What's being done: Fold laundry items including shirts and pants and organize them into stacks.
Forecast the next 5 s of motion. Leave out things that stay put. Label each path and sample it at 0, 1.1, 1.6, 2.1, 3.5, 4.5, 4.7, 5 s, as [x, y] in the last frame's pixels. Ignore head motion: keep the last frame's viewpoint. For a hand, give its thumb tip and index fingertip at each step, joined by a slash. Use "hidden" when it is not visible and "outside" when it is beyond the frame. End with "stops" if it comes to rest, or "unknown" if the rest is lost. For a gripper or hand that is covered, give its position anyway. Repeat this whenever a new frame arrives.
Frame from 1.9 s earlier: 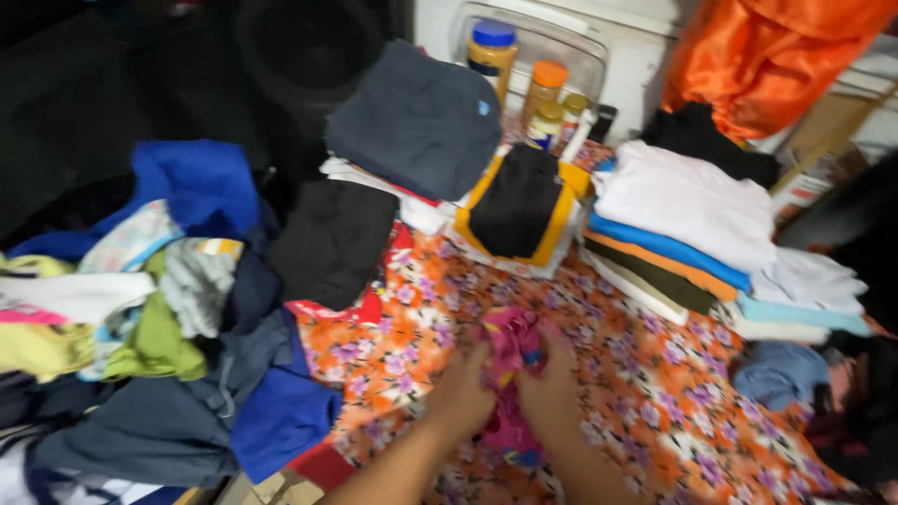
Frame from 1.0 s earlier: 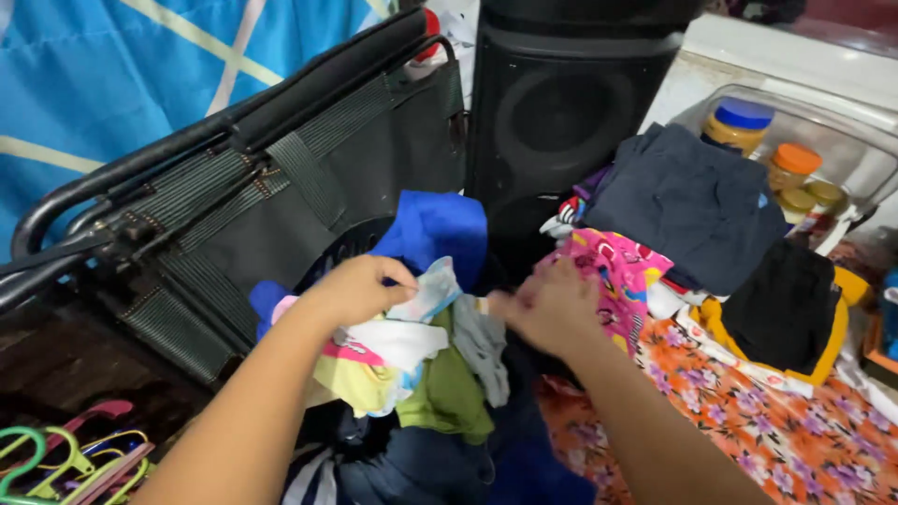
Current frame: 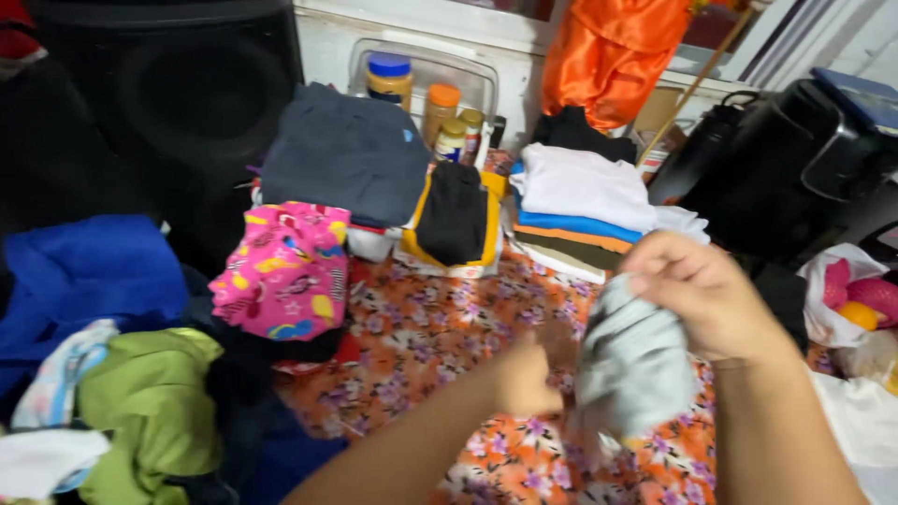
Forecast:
gray shirt with truck print: [631, 362] [514, 391] [540, 294] [528, 369] [483, 386] [405, 306] stops
green shorts: [152, 407] [152, 407] [152, 407] [152, 407] [152, 407] [164, 435] [212, 359] [342, 303]
left hand: [555, 396]/[575, 358] [449, 373]/[439, 361] [455, 284]/[457, 276] [446, 366]/[431, 341] [457, 362]/[475, 335] [68, 395]/[71, 374] [157, 403]/[125, 385] [303, 343]/[253, 267]
right hand: [637, 284]/[633, 273] [571, 379]/[569, 367] [642, 323]/[646, 313] [621, 340]/[623, 323] [495, 382]/[473, 321] [186, 384]/[190, 366] [246, 250]/[244, 246] [391, 166]/[354, 175]

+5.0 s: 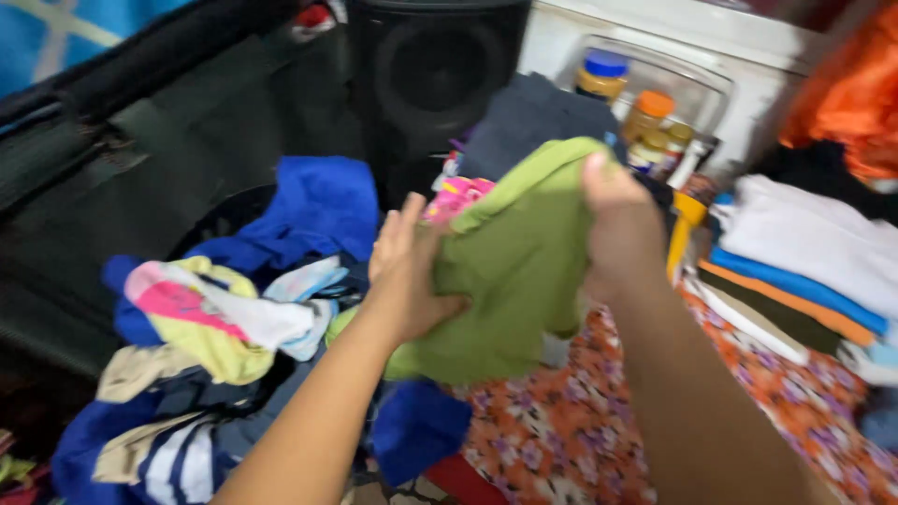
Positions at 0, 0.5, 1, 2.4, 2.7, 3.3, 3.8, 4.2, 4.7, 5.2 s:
green shorts: [505, 274] [717, 372] [710, 444] [718, 437] [756, 409] [781, 393] [749, 399] [752, 378] [755, 434] [791, 416]
left hand: [456, 298]/[438, 220] [624, 308]/[611, 295] [763, 337]/[752, 325] [665, 341]/[700, 361] [789, 316]/outside [599, 327]/[655, 323] [702, 409]/[678, 371] [748, 370]/[729, 339] [634, 404]/[627, 379] [682, 325]/[710, 302]
right hand: [601, 156]/[558, 158] [871, 354]/[875, 346] [772, 485]/[749, 446] [798, 494]/[838, 486] [753, 459]/[717, 443] outside outside/[891, 412] [879, 414]/[860, 400] outside/[876, 479] outside

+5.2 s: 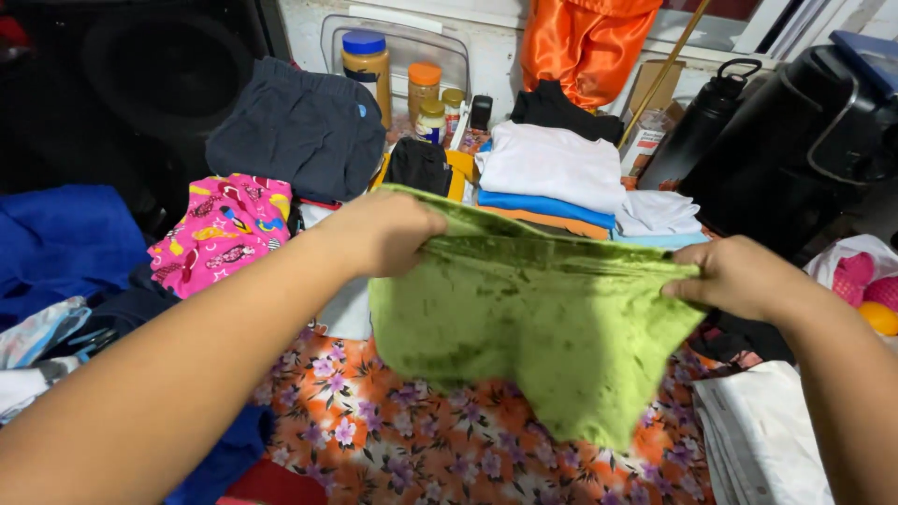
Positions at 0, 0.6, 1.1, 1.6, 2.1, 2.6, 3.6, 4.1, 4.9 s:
green shorts: [530, 316] [525, 273] [511, 380] [539, 295] [532, 327] [504, 339] [636, 372] [802, 285] [788, 298]
left hand: [412, 264]/[434, 238] [407, 199]/[382, 213] [519, 307]/[557, 283] [479, 281]/[496, 250] [481, 263]/[495, 248] [445, 393]/[461, 380] [613, 425]/[603, 397] [761, 310]/[748, 281] [602, 275]/[606, 257]
right hand: [669, 292]/[672, 282] [684, 284]/[698, 286] [572, 293]/[559, 225] [627, 280]/[629, 267] [601, 278]/[591, 254] [579, 412]/[575, 400] [658, 390]/[634, 378] [854, 302]/[867, 280] [664, 267]/[705, 231]

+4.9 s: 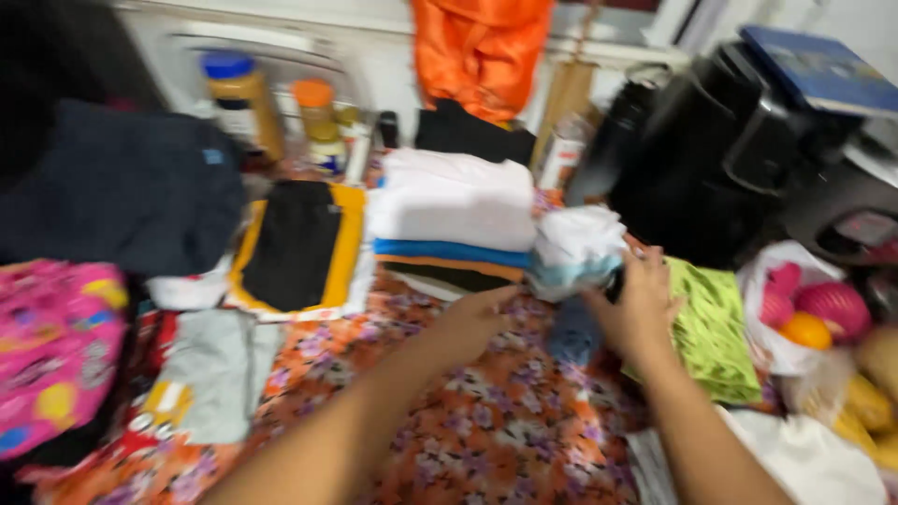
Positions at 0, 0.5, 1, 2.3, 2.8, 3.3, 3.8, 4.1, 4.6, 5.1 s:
left hand: [512, 321]/[519, 295] [108, 463]/[105, 415] outside unknown
right hand: [580, 301]/[620, 256] [236, 432]/[217, 387] outside outside outside outside outside outside outside outside

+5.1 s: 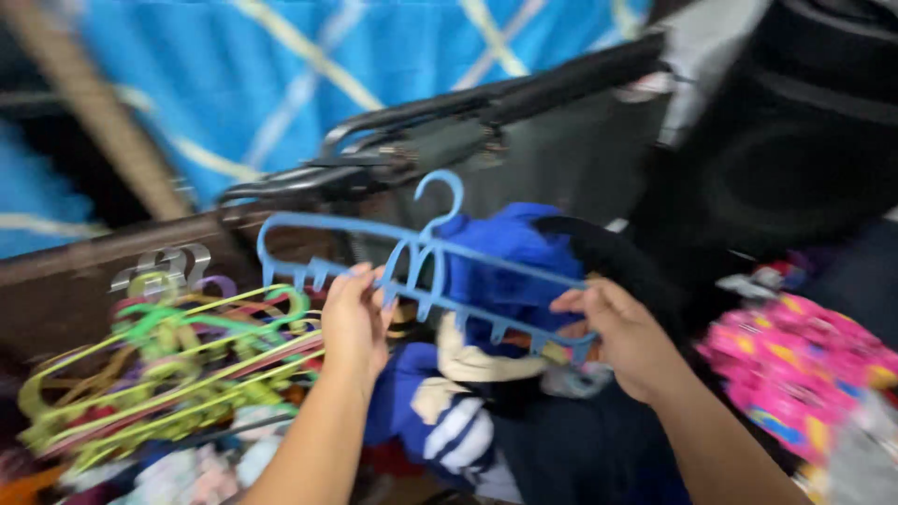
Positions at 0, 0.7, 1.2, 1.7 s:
royal blue garment: [512, 267] [512, 267] [608, 236] [728, 169]
light blue plastic hanger: [421, 269] [217, 338] stops
left hand: [370, 279]/[371, 265] [289, 286]/[266, 267] [570, 325]/[519, 241] [558, 245]/[548, 233]
right hand: [602, 285]/[576, 298] [437, 310]/[446, 254] [734, 173]/[712, 162] unknown

